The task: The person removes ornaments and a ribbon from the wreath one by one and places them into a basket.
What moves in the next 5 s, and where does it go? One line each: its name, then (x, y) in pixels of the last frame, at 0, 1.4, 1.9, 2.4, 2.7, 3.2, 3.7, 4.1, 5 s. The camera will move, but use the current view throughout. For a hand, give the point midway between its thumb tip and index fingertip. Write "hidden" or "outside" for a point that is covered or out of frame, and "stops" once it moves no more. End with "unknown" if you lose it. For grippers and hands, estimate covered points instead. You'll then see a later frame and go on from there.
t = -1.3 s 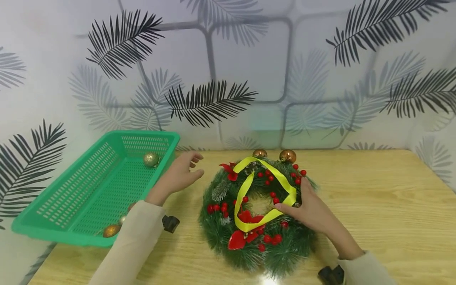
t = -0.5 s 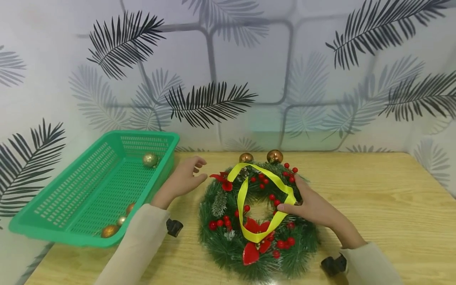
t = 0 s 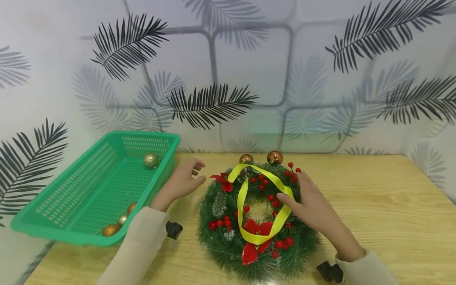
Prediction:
shiny bronze ball ornament: (246, 160) (235, 164) (227, 167) (216, 178) (213, 181) (213, 181) (213, 181) (210, 182) (207, 179)
shiny bronze ball ornament: (274, 158) (263, 159) (255, 159) (243, 163) (239, 165) (240, 165) (239, 165) (234, 165) (233, 164)
yellow ribbon: (264, 196) (259, 200) (258, 203) (261, 207) (262, 209) (261, 210) (259, 210) (258, 207) (258, 205)
right hand: (285, 179) (277, 190) (276, 188) (275, 188) (275, 188) (286, 184) (278, 191) (277, 189) unknown

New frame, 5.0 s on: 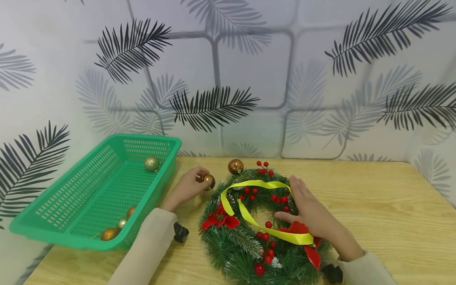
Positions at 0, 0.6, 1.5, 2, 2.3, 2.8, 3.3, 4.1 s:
shiny bronze ball ornament: (208, 181) (209, 178) (206, 171) (200, 171) (191, 170) (174, 165) (157, 161) (136, 158)
left hand: (213, 175) (215, 171) (212, 165) (206, 165) (197, 164) (181, 160) (166, 155) (148, 151)

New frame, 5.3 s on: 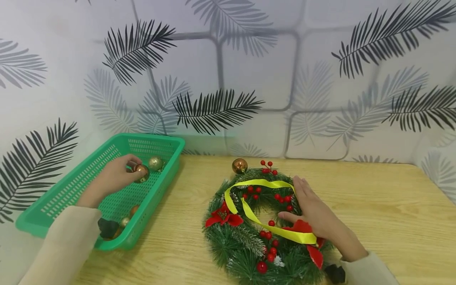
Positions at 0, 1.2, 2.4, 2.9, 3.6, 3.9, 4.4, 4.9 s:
shiny bronze ball ornament: (141, 173) (162, 167) stops
shiny bronze ball ornament: (239, 166) (239, 166) (239, 166) (239, 166) (237, 165) (231, 165) (227, 166) (226, 166)
left hand: (153, 166) (165, 160) (198, 154) (209, 157) (224, 160) (224, 161) (228, 159) (231, 161)

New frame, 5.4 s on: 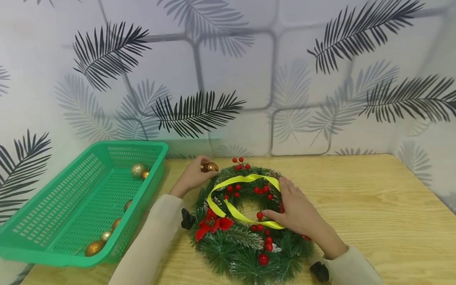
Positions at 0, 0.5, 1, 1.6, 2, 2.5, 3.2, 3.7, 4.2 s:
shiny bronze ball ornament: (211, 169) (205, 165) (198, 165) (187, 166) (177, 161) (159, 162) (133, 164) (112, 170) (97, 177)
left hand: (216, 165) (210, 162) (204, 161) (194, 160) (186, 157) (171, 156) (149, 157) (134, 162) (121, 168)

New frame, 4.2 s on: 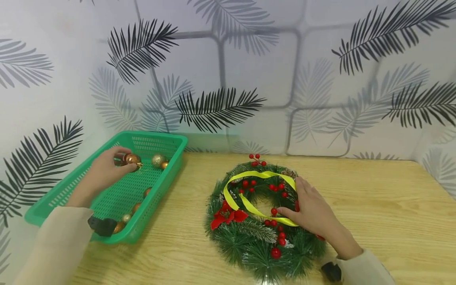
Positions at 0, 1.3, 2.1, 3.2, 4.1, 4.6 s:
shiny bronze ball ornament: (133, 161) (130, 195) stops
left hand: (145, 157) (147, 167) (156, 158) (216, 148) (249, 170) (249, 175)

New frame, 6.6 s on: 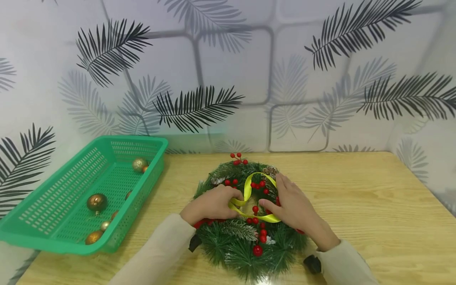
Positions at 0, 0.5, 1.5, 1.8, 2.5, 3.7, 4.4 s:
yellow ribbon: (249, 199) (249, 198) (240, 181) (237, 170) (207, 151) (132, 144) (111, 150)
left hand: (242, 205) (240, 198) (224, 168) (215, 152) (191, 139) (121, 129) (104, 138)

